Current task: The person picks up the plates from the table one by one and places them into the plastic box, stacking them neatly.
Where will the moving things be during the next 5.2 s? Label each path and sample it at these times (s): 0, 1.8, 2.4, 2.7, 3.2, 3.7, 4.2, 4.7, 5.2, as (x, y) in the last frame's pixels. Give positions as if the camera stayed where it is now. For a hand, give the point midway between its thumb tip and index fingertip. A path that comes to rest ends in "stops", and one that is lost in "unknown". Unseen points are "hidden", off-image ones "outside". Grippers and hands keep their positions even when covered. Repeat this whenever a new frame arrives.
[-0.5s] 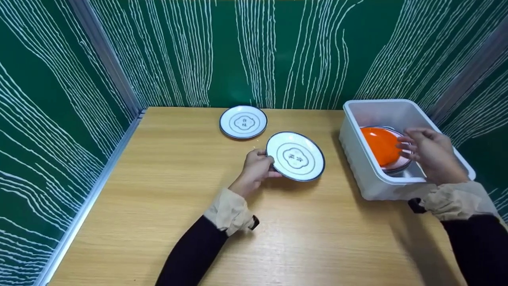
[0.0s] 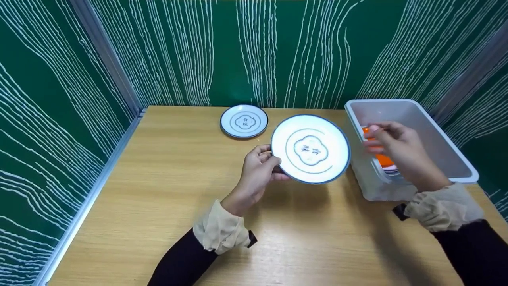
white patterned plate with blue rim: (310, 149) (403, 129) (402, 136) (397, 139) (388, 139) (380, 141) (386, 146) stops
white patterned plate with blue rim: (244, 122) (244, 122) (244, 122) (238, 126) (234, 131) (238, 133) (253, 140) (274, 148) (308, 158)
left hand: (289, 151) (236, 129) (242, 131) (237, 137) (224, 141) (231, 137) (242, 145) (258, 152) (286, 159)
right hand: (380, 124) (453, 127) (440, 134) (435, 139) (428, 135) (428, 131) (428, 129) (419, 127) (361, 135)

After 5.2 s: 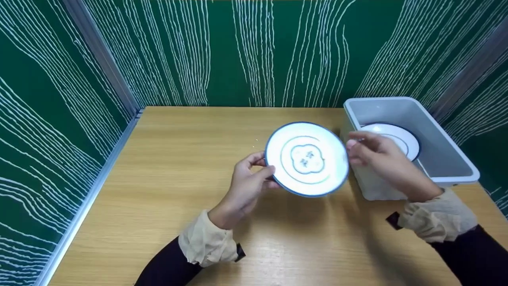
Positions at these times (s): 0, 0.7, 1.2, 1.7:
white patterned plate with blue rim: (306, 159) (329, 152) (390, 120) (403, 132)
left hand: (285, 159) (291, 169) (263, 173) (247, 170)
right hand: (361, 134) (370, 134) (431, 121) (448, 128)

